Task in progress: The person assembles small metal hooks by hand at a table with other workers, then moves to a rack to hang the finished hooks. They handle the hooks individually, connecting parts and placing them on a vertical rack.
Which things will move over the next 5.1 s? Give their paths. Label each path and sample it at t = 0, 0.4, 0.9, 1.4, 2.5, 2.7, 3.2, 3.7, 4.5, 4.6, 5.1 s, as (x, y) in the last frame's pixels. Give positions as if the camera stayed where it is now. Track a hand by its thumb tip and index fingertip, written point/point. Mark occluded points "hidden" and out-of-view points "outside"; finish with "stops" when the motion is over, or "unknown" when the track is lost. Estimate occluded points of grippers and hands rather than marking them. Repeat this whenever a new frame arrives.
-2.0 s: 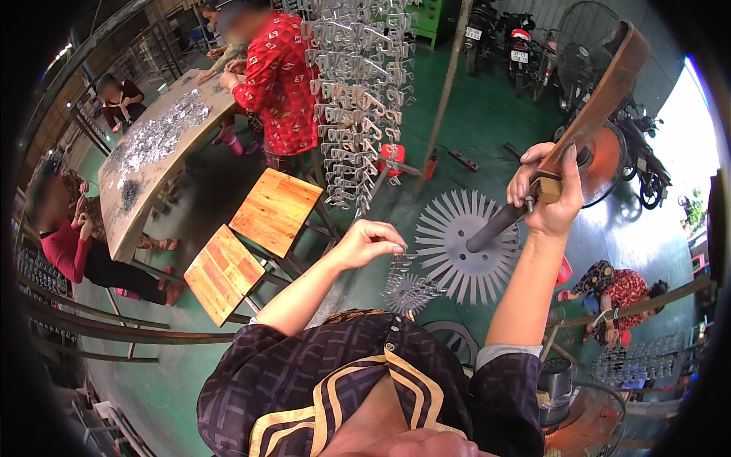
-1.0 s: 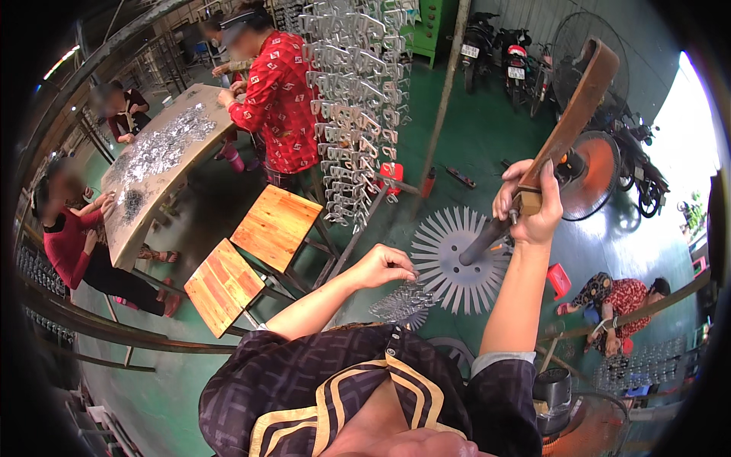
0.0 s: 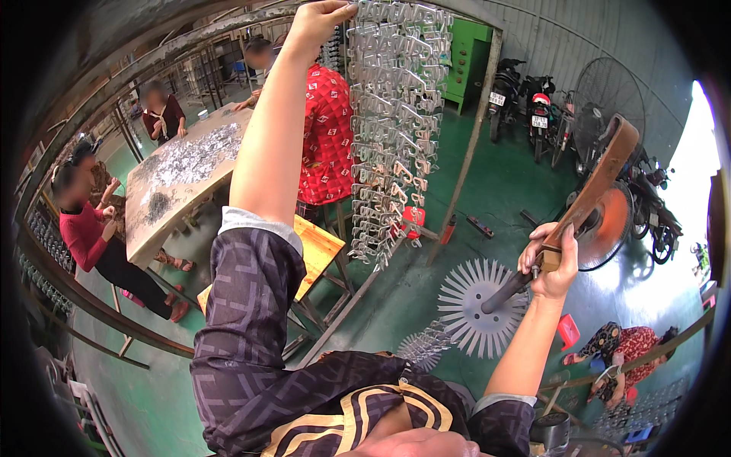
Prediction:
string of metal hooks: (359, 143) (346, 142) (331, 138) (348, 153) (392, 310) (413, 332) (422, 338) hidden hidden hidden hidden
left hand: (351, 10)/(350, 3) (325, 10)/outside (323, 6)/outside (337, 25)/(328, 23) (393, 288)/(394, 281) (408, 314)/(412, 307) (420, 327)/(423, 319) (345, 123)/(345, 116) (384, 8)/(379, 12) (386, 10)/(381, 12) (380, 4)/(380, 5)
right hand: (574, 227)/(539, 235) (575, 226)/(538, 236) (574, 224)/(538, 233) (573, 224)/(536, 234) (574, 232)/(534, 246) stops

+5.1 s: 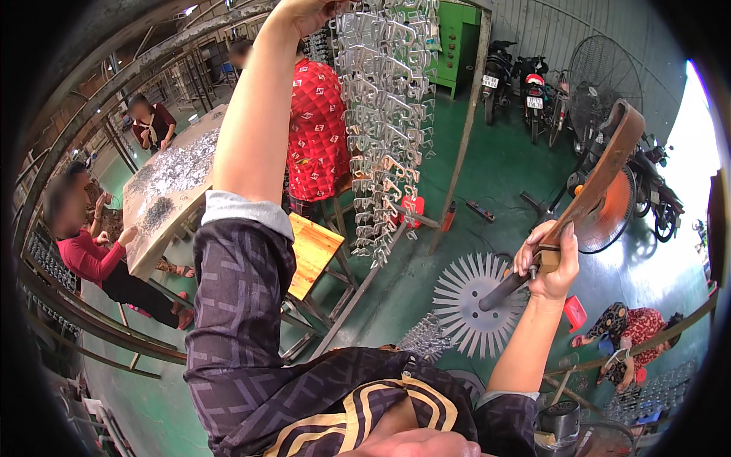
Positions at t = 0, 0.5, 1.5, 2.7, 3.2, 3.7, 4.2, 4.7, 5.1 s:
string of metal hooks: (356, 143) (355, 150) (369, 275) (410, 331) (415, 332) (416, 331) (412, 331) hidden hidden
left hand: outside (345, 14)/(347, 16) (373, 229)/(375, 223) (417, 315)/(422, 306) (422, 319)/(424, 309) (418, 313)/(422, 307) (428, 314)/(429, 306) (414, 306)/(421, 290) (355, 58)/(350, 43)

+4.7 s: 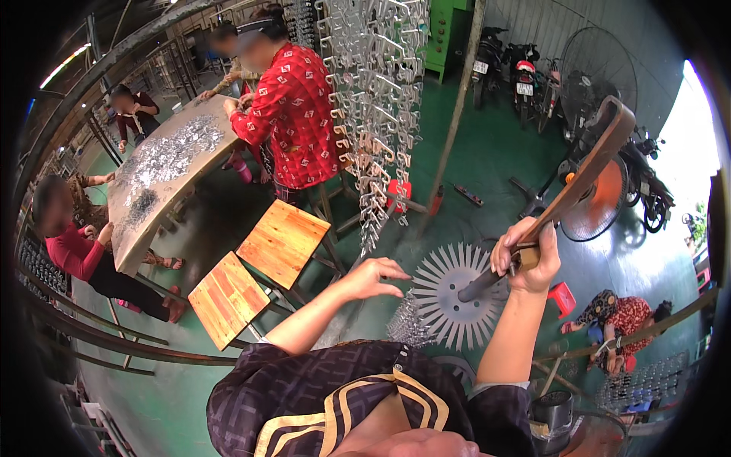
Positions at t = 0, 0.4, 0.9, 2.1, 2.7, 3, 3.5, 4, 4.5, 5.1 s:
string of metal hooks: hidden hidden (367, 129) (367, 136) (388, 220) (390, 264) (407, 308) (411, 316) stops
left hand: (400, 296)/(407, 279) (335, 39)/(330, 23) outside outside (400, 138)/(399, 140) (405, 226)/(410, 220) (411, 285)/(418, 279) (414, 300)/(418, 290) (411, 301)/(419, 292) (419, 294)/(423, 289)

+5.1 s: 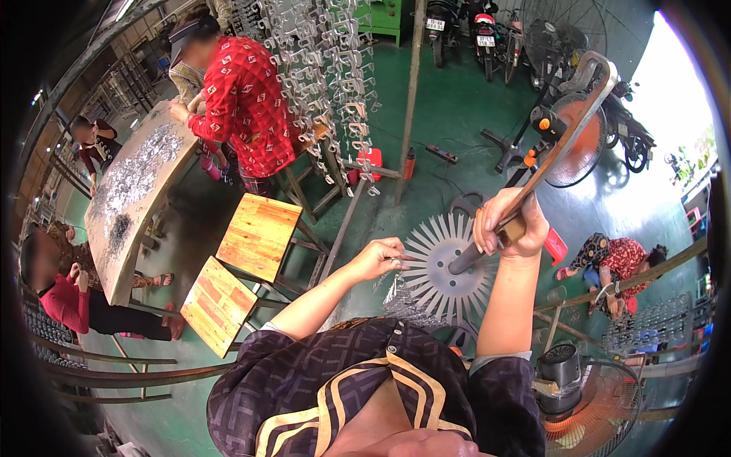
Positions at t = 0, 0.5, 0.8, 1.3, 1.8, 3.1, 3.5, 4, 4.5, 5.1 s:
spoked metal rack with hooked handle: (465, 259) (464, 256) (462, 241) (464, 206) (470, 182) (458, 181) (459, 187) (463, 185) (461, 184) (461, 174)
string of metal hooks: hidden hidden hidden hidden hidden hidden (291, 73) (287, 68) (303, 128) (370, 228)
left hand: (401, 270)/(404, 263) (393, 267)/(405, 246) (409, 213)/(417, 187) (524, 151)/(518, 139) (509, 128)/(496, 131) (475, 155)/(471, 140) outside outside (277, 41)/(276, 41) (365, 200)/(367, 197)
right hand: (541, 199)/(491, 225) (532, 193)/(490, 221) (519, 178)/(481, 206) (496, 162)/(467, 182) (483, 156)/(467, 168) (490, 97)/(488, 109) (493, 97)/(492, 110) (501, 100)/(500, 112) (502, 97)/(501, 109) (502, 94)/(499, 105)

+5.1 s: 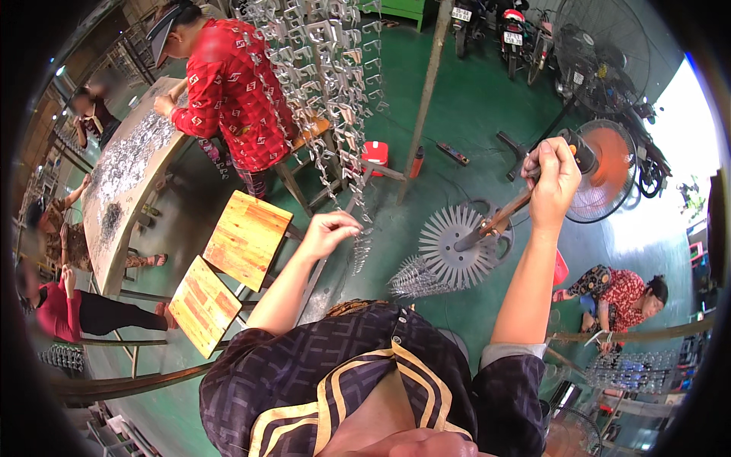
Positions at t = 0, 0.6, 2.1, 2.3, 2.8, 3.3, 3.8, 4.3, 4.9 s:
spoked metal rack with hooked handle: (469, 240) (478, 229) (472, 235) (475, 232) (478, 224) (480, 220) (487, 217) (513, 220) (510, 229)
string of metal hooks: (362, 248) (407, 270) hidden hidden hidden hidden hidden hidden hidden
string of metal hooks: hidden hidden (253, 88) (259, 84) (340, 199) (391, 254) (417, 264) (423, 267) (425, 268)
left hand: (356, 231)/(358, 228) (409, 251)/(411, 250) unknown
right hand: (544, 143)/(536, 156) (554, 145)/(546, 156) (560, 142)/(550, 155) (562, 143)/(551, 154) (559, 139)/(550, 151) (555, 143)/(546, 156) (560, 148)/(551, 160) stops

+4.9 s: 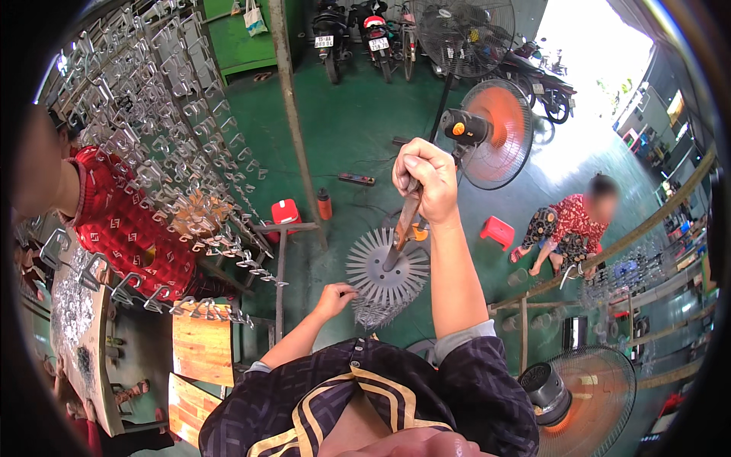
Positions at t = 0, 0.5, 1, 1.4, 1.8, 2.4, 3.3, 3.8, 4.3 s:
spoked metal rack with hooked handle: (392, 258) (386, 260) (378, 269) (377, 273) (378, 275) (380, 275) (390, 274) (388, 271) (385, 265)
string of metal hooks: (362, 306) (359, 307) (352, 323) hidden hidden hidden hidden hidden hidden
left hand: (355, 296)/(356, 292) (350, 292)/(353, 288) (346, 314)/(346, 306) (318, 391)/(326, 380) (278, 421)/(284, 407) (208, 316)/(187, 310) unknown
right hand: (408, 158)/(403, 171) (411, 155)/(404, 168) (423, 151)/(420, 165) (422, 148)/(421, 163) (424, 147)/(422, 162) (429, 148)/(427, 160) (437, 151)/(432, 165) (433, 148)/(429, 161) (430, 144)/(424, 156)

